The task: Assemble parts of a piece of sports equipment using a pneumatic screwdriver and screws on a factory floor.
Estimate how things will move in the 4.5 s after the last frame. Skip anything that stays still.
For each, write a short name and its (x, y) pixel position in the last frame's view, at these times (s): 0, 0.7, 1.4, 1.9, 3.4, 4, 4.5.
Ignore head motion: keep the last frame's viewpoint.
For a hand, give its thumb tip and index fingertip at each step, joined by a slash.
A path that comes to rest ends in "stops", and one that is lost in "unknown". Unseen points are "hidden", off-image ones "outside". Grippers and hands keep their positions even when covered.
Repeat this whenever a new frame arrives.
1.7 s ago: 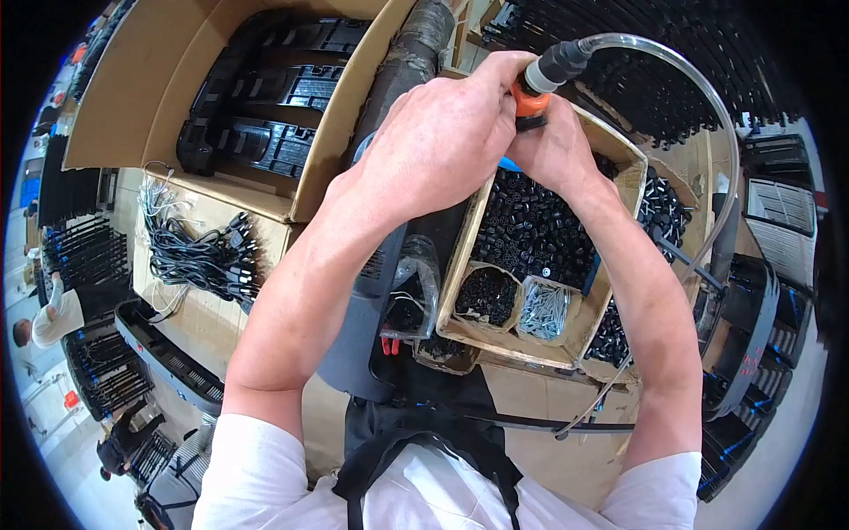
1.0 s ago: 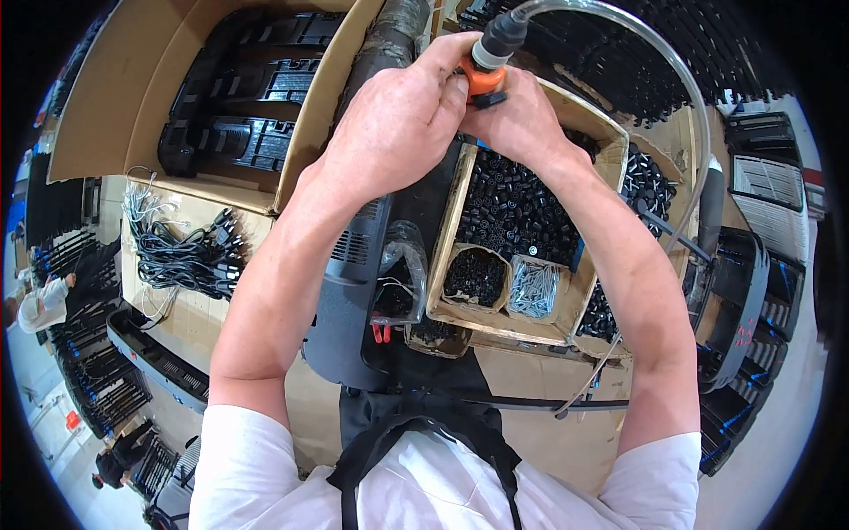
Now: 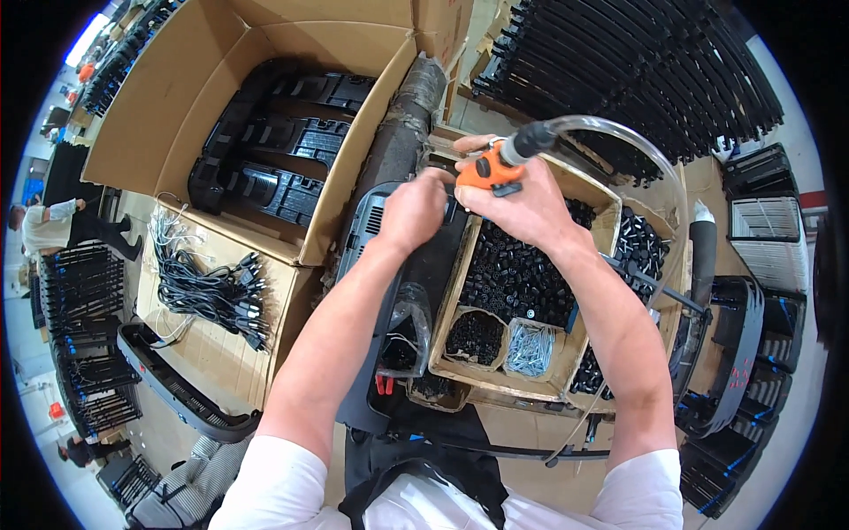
orange pneumatic screwdriver: (488, 168) (572, 212) (586, 215) (560, 214) (455, 173) (453, 133) (439, 138)
left hand: (442, 181)/(444, 178) (446, 200)/(446, 189) (447, 201)/(446, 190) (428, 227)/(440, 231) (405, 209)/(429, 205) (380, 201)/(388, 186) (384, 214)/(392, 191)
right hand: (467, 198)/(466, 160) (542, 224)/(548, 178) (559, 223)/(562, 183) (529, 228)/(542, 171) (432, 198)/(448, 146) (423, 151)/(435, 118) (411, 158)/(416, 130)

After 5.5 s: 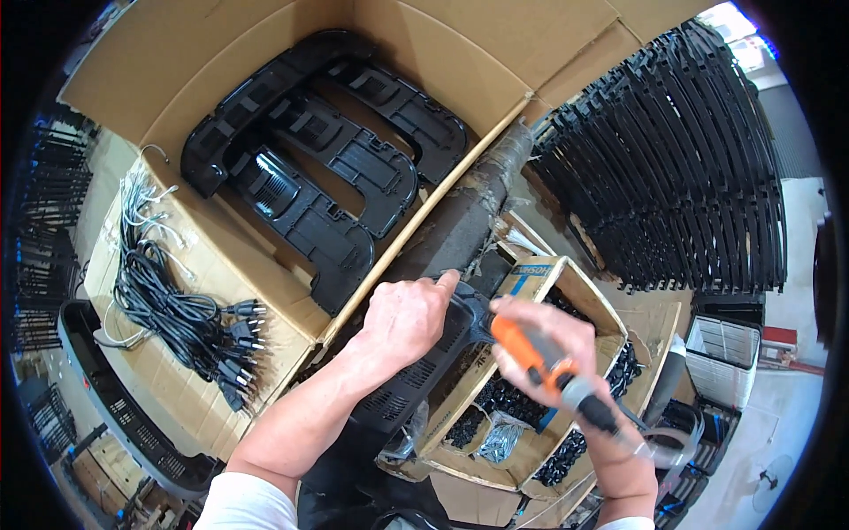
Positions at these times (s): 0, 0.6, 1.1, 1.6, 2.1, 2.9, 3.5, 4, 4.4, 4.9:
orange pneumatic screwdriver: (528, 351) (540, 307) (537, 296) (536, 289) (603, 340) (583, 332) (599, 330) (597, 331) (596, 330) (605, 328)
left hand: (429, 300)/(448, 273) (428, 301)/(447, 272) (428, 299)/(443, 273) (422, 286)/(432, 294) (446, 342)/(459, 341) (568, 357)/(556, 304) (631, 360)/(614, 330) (630, 360)/(616, 337) (635, 354)/(614, 336) (642, 347)/(624, 332)
right hand: (499, 350)/(506, 310) (508, 322)/(507, 278) (504, 314)/(503, 281) (504, 308)/(504, 263) (573, 341)/(591, 302) (546, 338)/(557, 298) (535, 327)/(560, 302) (535, 325)/(560, 302) (532, 326)/(557, 302) (538, 321)/(565, 303)

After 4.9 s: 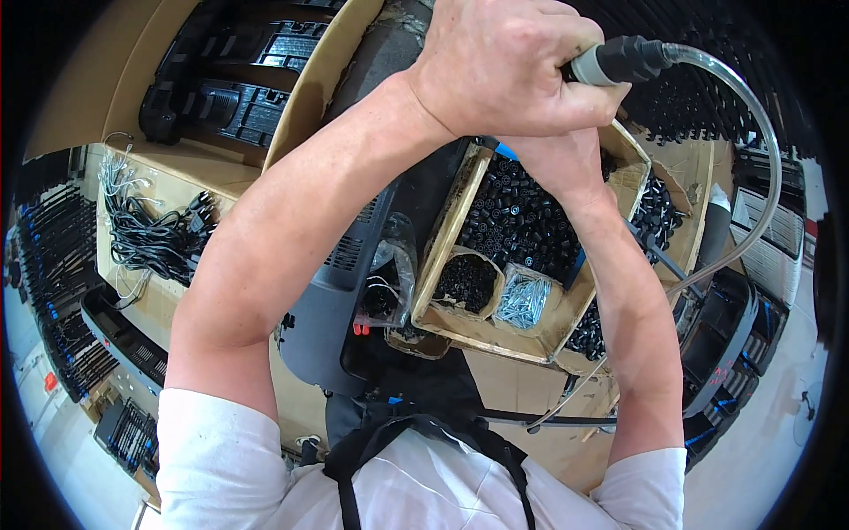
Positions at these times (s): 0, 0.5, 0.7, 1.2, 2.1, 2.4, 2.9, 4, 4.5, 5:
orange pneumatic screwdriver: (557, 82) (542, 95) (544, 98) (556, 112) (530, 105) (527, 99) (526, 90) (501, 76) (515, 72) (527, 83)
left hand: (615, 85)/(565, 58) (603, 99)/(568, 71) (596, 93)/(561, 75) (593, 107)/(573, 82) (373, 162)/(388, 154) (418, 246)/(434, 248) (427, 241)/(448, 249) (518, 113)/(478, 135) (406, 112)/(418, 126) (463, 129)/(455, 116)
right hand: (476, 106)/(504, 77) (474, 108)/(499, 82) (477, 112)/(501, 85) (486, 117)/(508, 90) (484, 118)/(483, 97) (483, 116)/(484, 97) (480, 113)/(483, 91) (474, 96)/(486, 68) (473, 99)/(491, 65) (477, 101)/(493, 69)

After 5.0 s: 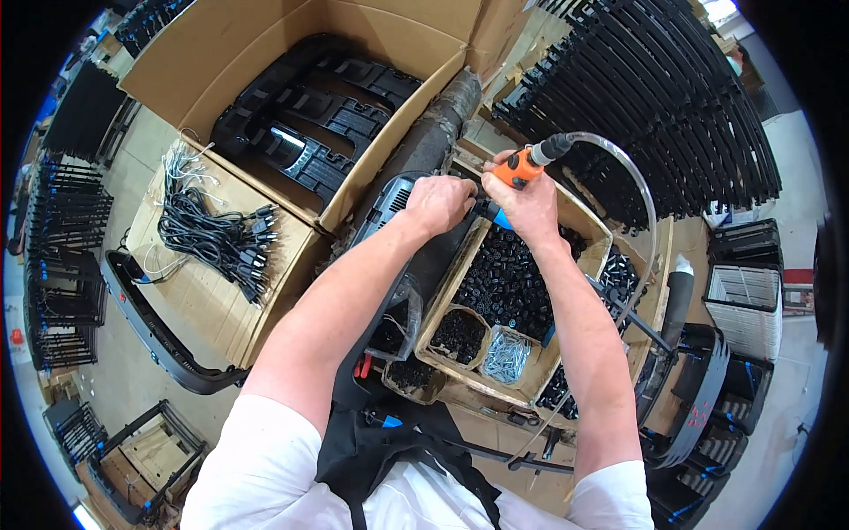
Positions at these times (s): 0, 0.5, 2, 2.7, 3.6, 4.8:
orange pneumatic screwdriver: (516, 170) (575, 187) (411, 152) (395, 153) (402, 157) (529, 228)
handful of small black screws: hidden hidden hidden hidden (369, 304) (429, 287)
left hand: (470, 204)/(464, 195) (484, 202)/(476, 195) (391, 163)/(411, 132) (392, 171)/(400, 137) (361, 274)/(376, 276) (428, 251)/(445, 258)
right hand: (484, 179)/(495, 160) (536, 181)/(550, 152) (380, 176)/(389, 157) (377, 182)/(383, 158) (378, 179)/(382, 159) (489, 233)/(511, 193)

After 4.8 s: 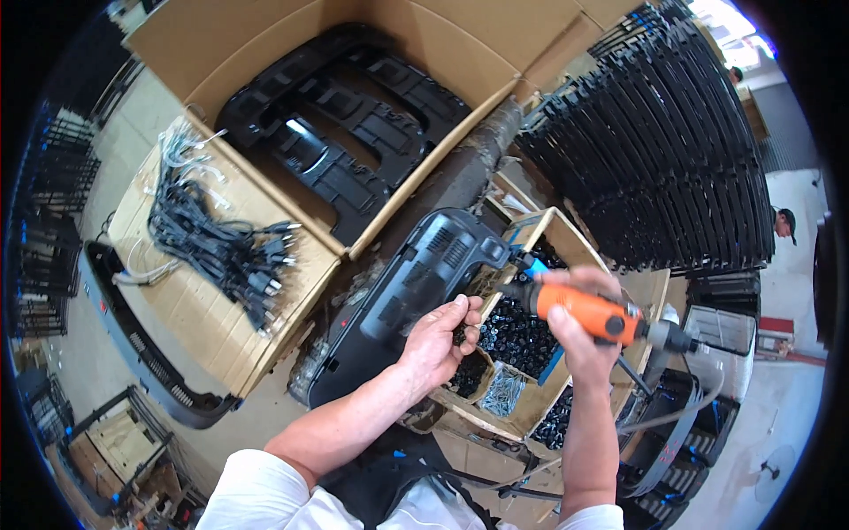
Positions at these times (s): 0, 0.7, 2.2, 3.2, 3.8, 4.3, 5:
orange pneumatic screwdriver: (588, 311) (606, 328) (582, 236) (561, 233) (565, 233) (568, 228) (558, 224)
handful of small black screws: (459, 335) (513, 320) hidden hidden hidden hidden hidden
left hand: (462, 298)/(478, 307) (514, 287)/(528, 295) (602, 252)/(587, 230) (456, 237)/(459, 223) (457, 239)/(461, 225) (560, 271)/(534, 251) (547, 258)/(529, 274)
right hand: (551, 310)/(575, 272) (575, 328)/(601, 301) (538, 239)/(554, 224) (533, 241)/(540, 230) (537, 238)/(541, 230) (530, 236)/(545, 213) (527, 226)/(544, 210)

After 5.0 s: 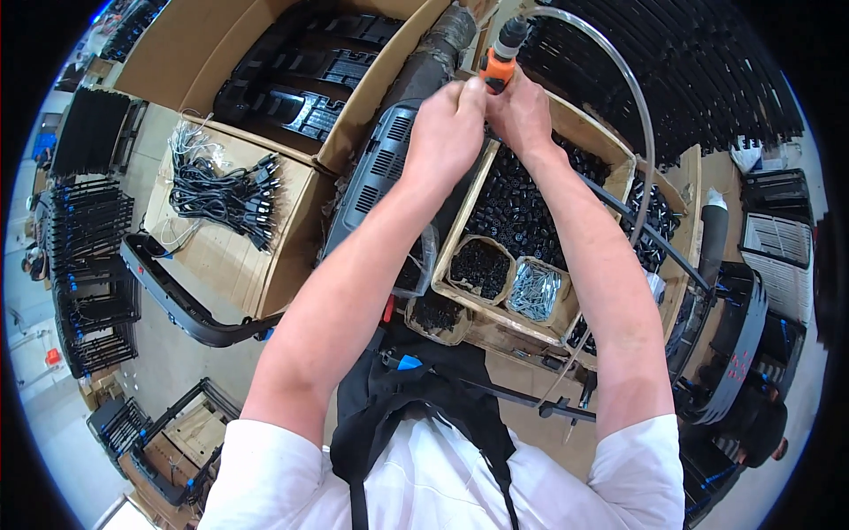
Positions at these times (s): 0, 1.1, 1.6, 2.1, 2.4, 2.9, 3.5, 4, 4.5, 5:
orange pneumatic screwdriver: (497, 73) (514, 82) (592, 80) (638, 315) (629, 435) outside (537, 519) (580, 484) (573, 429) hidden
left hand: (483, 98)/(483, 126) (466, 157)/(464, 140) (475, 117)/(476, 112) (518, 270)/(528, 251) (456, 322)/(456, 312) (500, 343)/(500, 336) (512, 347)/(514, 347) (532, 380)/(532, 380) (550, 445)/(565, 437) (528, 417)/(543, 408)
right hand: (475, 89)/(492, 73) (484, 91)/(500, 76) (553, 71)/(572, 57) (617, 300)/(638, 266) (618, 427)/(639, 397) (570, 525)/(587, 517) (536, 509)/(549, 504) (572, 475)/(590, 467) (544, 429)/(564, 408) (523, 389)/(534, 372)

